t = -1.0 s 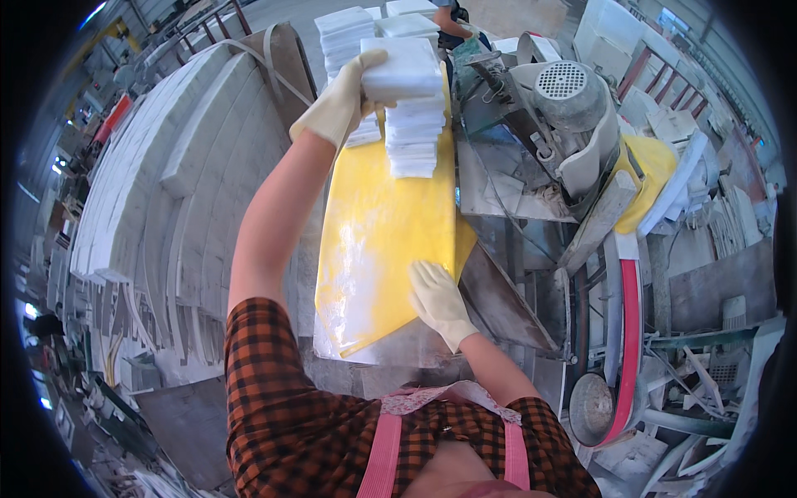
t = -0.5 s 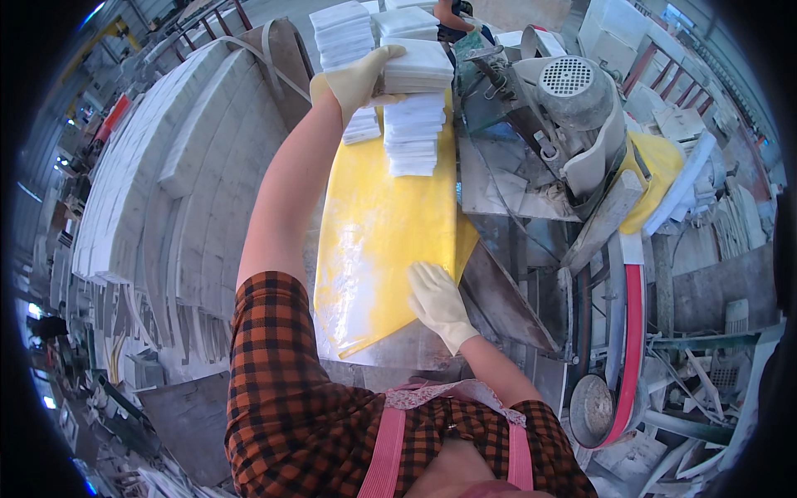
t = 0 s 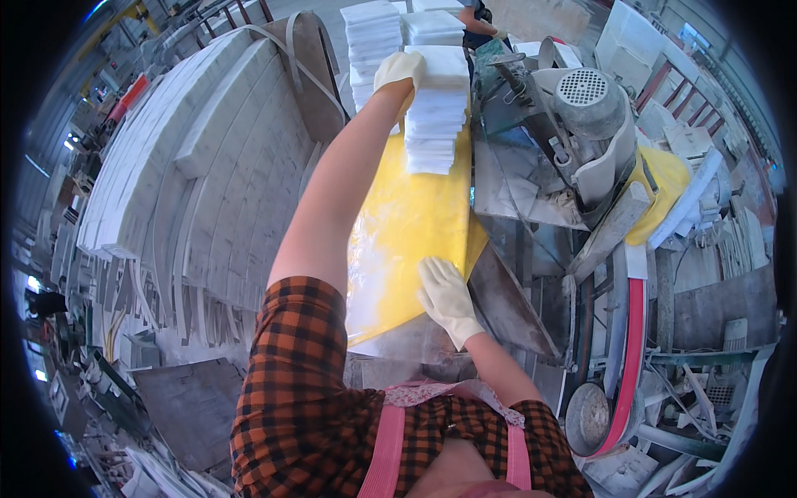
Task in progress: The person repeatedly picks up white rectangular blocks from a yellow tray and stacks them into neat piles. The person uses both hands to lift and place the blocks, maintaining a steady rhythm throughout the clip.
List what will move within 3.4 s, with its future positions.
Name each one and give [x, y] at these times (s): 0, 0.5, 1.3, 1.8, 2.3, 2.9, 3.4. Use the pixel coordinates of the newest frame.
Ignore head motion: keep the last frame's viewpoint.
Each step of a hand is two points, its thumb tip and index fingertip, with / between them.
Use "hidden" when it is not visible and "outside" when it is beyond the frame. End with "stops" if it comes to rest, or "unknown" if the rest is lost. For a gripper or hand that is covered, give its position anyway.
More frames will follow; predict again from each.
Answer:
left hand: [413, 56]/[408, 71] [414, 54]/[409, 65] [403, 283]/[401, 265] [453, 290]/[434, 271] [440, 295]/[419, 278] [441, 299]/[421, 283] [436, 298]/[423, 284]
right hand: [423, 288]/[424, 266] [423, 286]/[425, 263] [423, 284]/[422, 260] [592, 329]/[591, 320] [590, 342]/[593, 346] [589, 350]/[593, 361] [593, 346]/[596, 341]

